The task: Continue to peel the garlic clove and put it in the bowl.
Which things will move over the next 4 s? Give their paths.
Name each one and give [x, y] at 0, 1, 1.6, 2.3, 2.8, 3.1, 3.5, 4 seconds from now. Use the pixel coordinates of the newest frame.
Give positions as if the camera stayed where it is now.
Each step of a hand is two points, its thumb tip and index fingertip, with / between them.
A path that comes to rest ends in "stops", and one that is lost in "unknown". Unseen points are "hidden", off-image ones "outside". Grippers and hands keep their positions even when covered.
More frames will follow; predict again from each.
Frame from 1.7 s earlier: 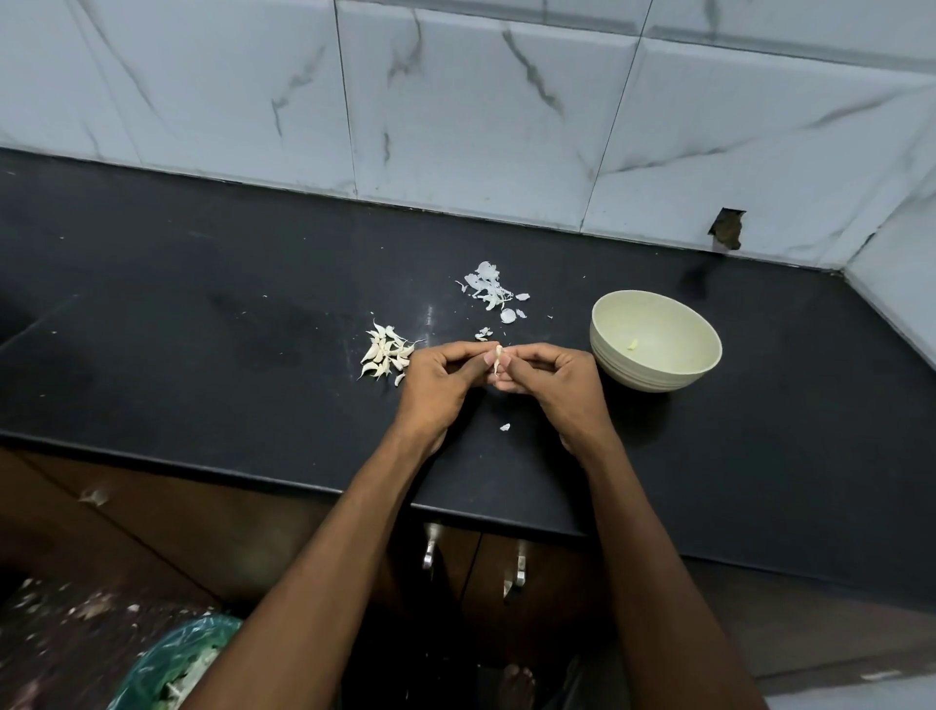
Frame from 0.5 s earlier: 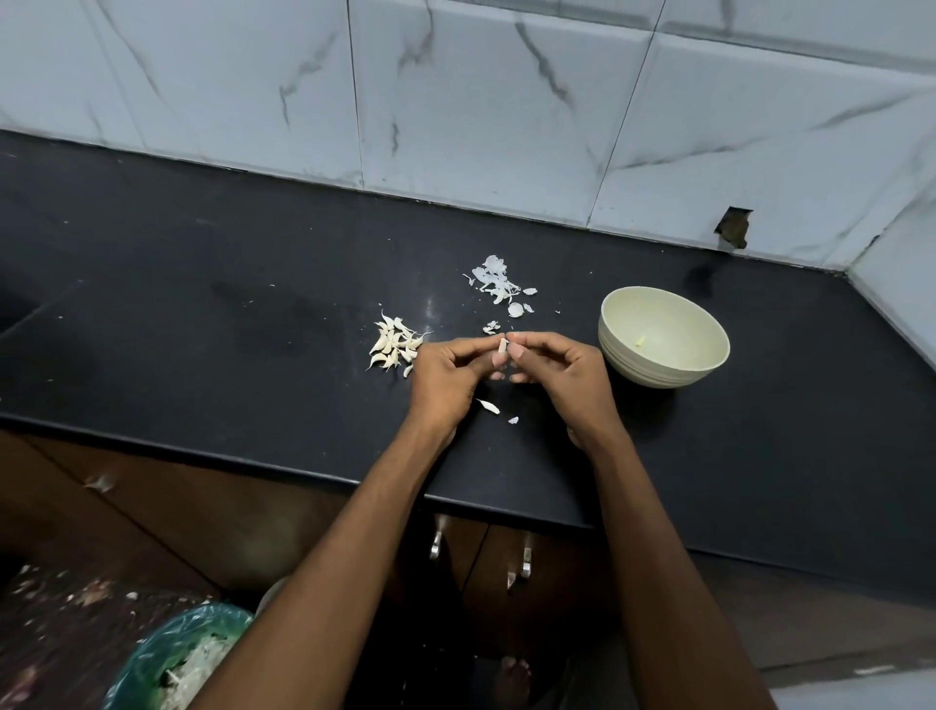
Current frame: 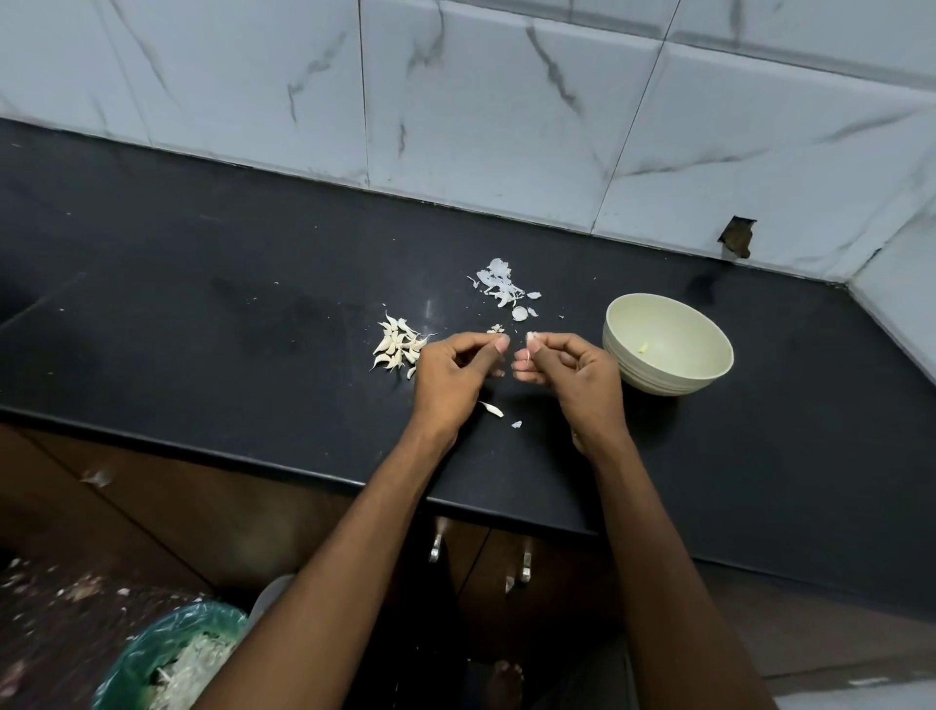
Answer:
small garlic clove: [500, 340] [515, 354] [504, 355] [489, 346] [504, 346] [509, 354] [503, 344] [501, 349]
left hand: [501, 343]/[504, 342] [513, 360]/[518, 353] [497, 355]/[508, 362] [477, 352]/[488, 352] [491, 351]/[500, 353] [500, 360]/[509, 355] [490, 346]/[493, 346] [491, 350]/[497, 350]
right hand: [534, 345]/[529, 342] [524, 354]/[522, 350] [512, 360]/[507, 352] [510, 354]/[504, 344] [513, 347]/[516, 336] [514, 347]/[515, 339] [503, 360]/[511, 349] [505, 361]/[506, 351]

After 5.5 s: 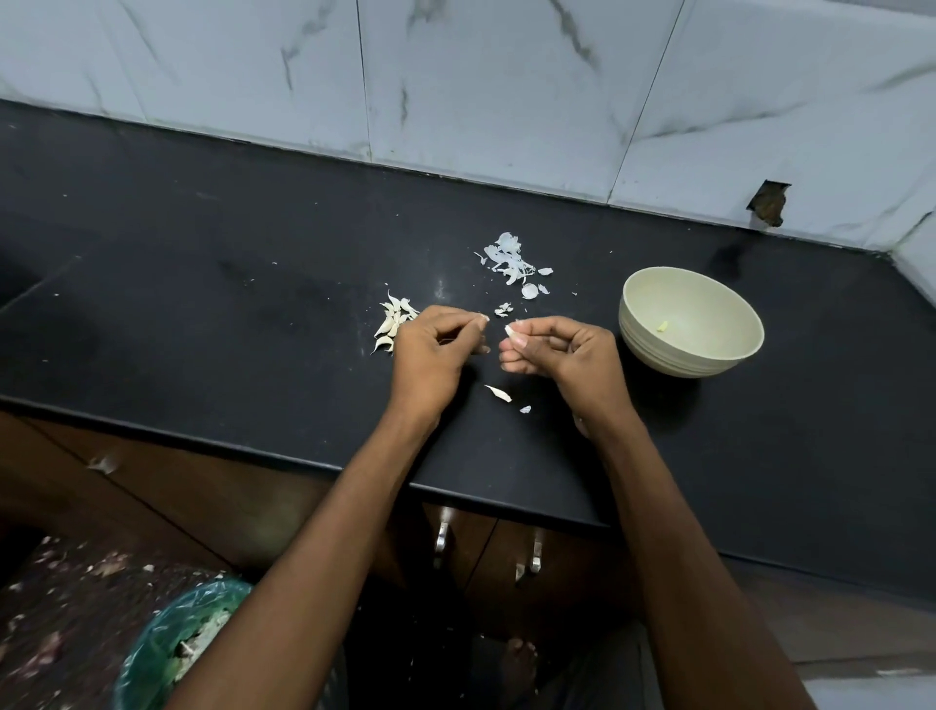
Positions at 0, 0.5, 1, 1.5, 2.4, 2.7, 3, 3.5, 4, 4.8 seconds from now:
small garlic clove: [510, 332] [525, 321] [524, 319] [515, 316] [509, 329] [514, 322] [521, 316] [513, 323] stops
left hand: [478, 325]/[484, 324] [486, 302]/[484, 263] [513, 330]/[518, 323] [505, 323]/[511, 321] [501, 329]/[502, 333] [503, 324]/[509, 330] [504, 324]/[509, 328] stops
right hand: [516, 341]/[513, 333] [528, 329]/[525, 321] [528, 325]/[530, 317] [525, 326]/[520, 318] [525, 339]/[510, 325] [520, 330]/[517, 323] [527, 326]/[524, 317] [518, 331]/[514, 324] stops

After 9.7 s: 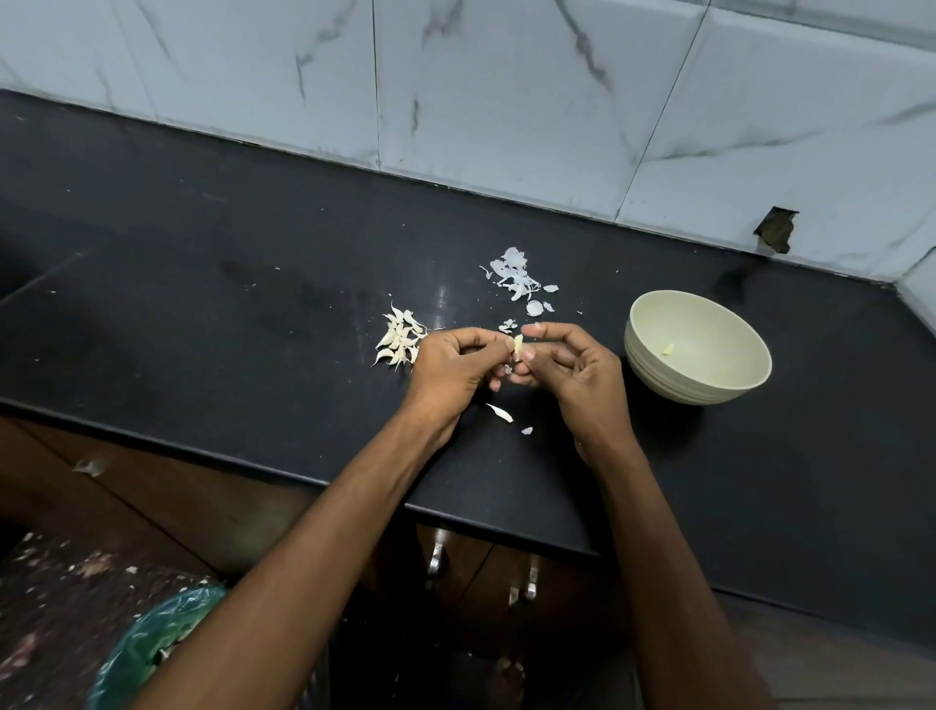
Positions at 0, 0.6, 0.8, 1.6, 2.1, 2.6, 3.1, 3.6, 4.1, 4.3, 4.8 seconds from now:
small garlic clove: [518, 345] [519, 349] [518, 347] [528, 348] [535, 342] [527, 345] [538, 342] [708, 307] hidden hidden hidden
slender garlic clove: [502, 413] [502, 413] [502, 413] [502, 413] [502, 413] [502, 413] [502, 413] [502, 413] [502, 413] [502, 413] [515, 339]
left hand: [507, 352]/[512, 353] [505, 355]/[510, 356] [509, 349]/[515, 355] [509, 349]/[514, 354] [527, 352]/[520, 349] [516, 353]/[519, 354] [488, 339]/[494, 337] [485, 351]/[498, 326] [469, 348]/[490, 332] [460, 342]/[483, 327] [493, 331]/[494, 331]
right hand: [525, 353]/[527, 334] [529, 353]/[524, 339] [524, 351]/[526, 339] [536, 348]/[538, 332] [537, 351]/[539, 333] [532, 353]/[536, 336] [548, 349]/[551, 337] [716, 302]/[723, 283] [729, 317]/[712, 288] [566, 360]/[562, 347] [518, 345]/[519, 340]

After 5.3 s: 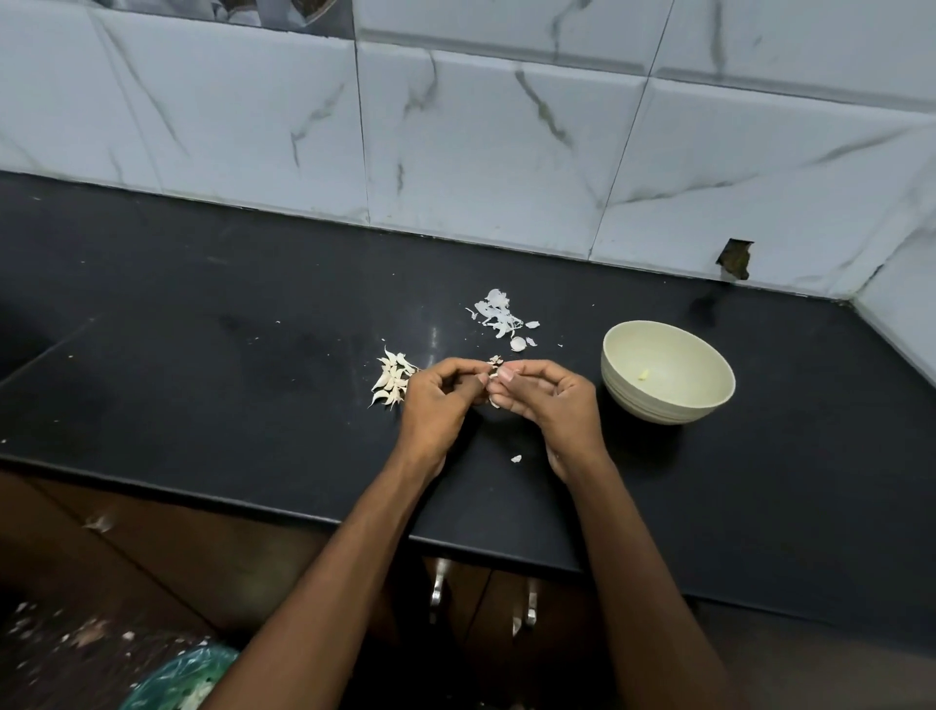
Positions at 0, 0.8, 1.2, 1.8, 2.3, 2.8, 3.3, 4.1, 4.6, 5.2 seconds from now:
left hand: [480, 383]/[487, 375] [496, 381]/[502, 377] [492, 384]/[495, 378] [490, 383]/[499, 380] [492, 389]/[501, 392] [478, 368]/[476, 347] [497, 381]/[500, 373] [490, 379]/[494, 376] [490, 384]/[496, 382] [489, 385]/[495, 387]
right hand: [505, 377]/[505, 372] [509, 377]/[509, 372] [499, 385]/[500, 379] [500, 384]/[504, 369] [505, 376]/[503, 380] [510, 387]/[507, 371] [512, 383]/[510, 371] [504, 383]/[498, 386] stops

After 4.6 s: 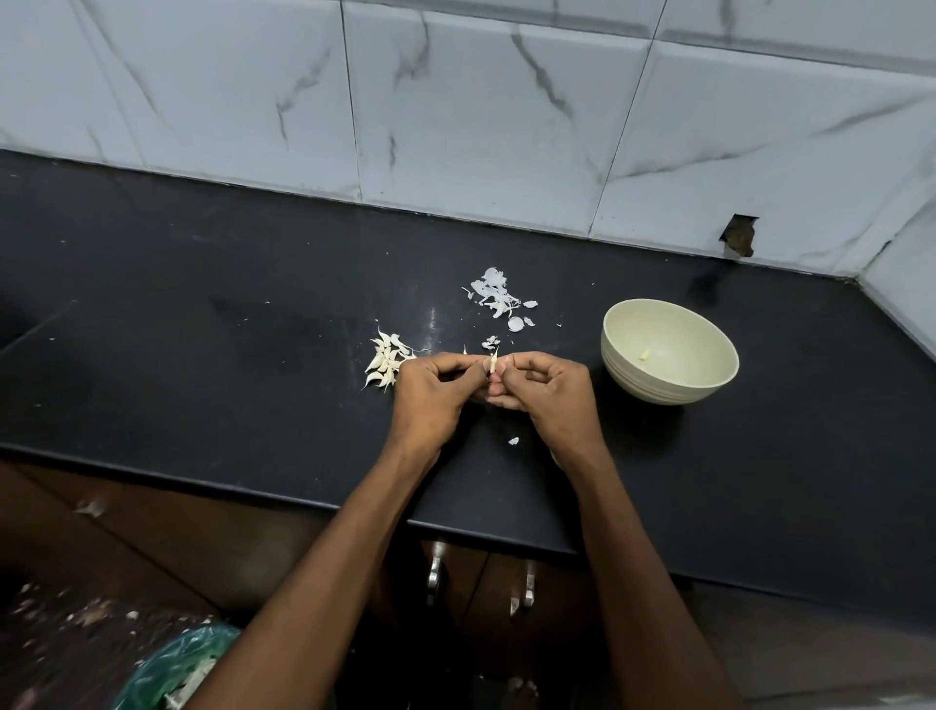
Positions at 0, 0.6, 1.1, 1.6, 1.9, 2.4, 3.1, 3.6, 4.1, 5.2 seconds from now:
slender garlic clove: [493, 363] [492, 364] [488, 363] [485, 359] [485, 359] [494, 370] [490, 375] [489, 367] [478, 366] [472, 356]
left hand: [485, 366]/[491, 363] [484, 367]/[491, 368] [487, 368]/[487, 370] [478, 367]/[484, 355] [480, 371]/[475, 338] [481, 377]/[487, 357] [469, 385]/[486, 378] [476, 375]/[491, 350] [467, 363]/[473, 362] [464, 350]/[469, 365]
right hand: [498, 368]/[494, 370] [501, 372]/[494, 372] [499, 377]/[489, 376] [503, 365]/[494, 366] [493, 362]/[486, 364] [506, 364]/[494, 367] [504, 377]/[493, 379] [502, 371]/[488, 377] [504, 375]/[493, 371] [508, 367]/[517, 329]

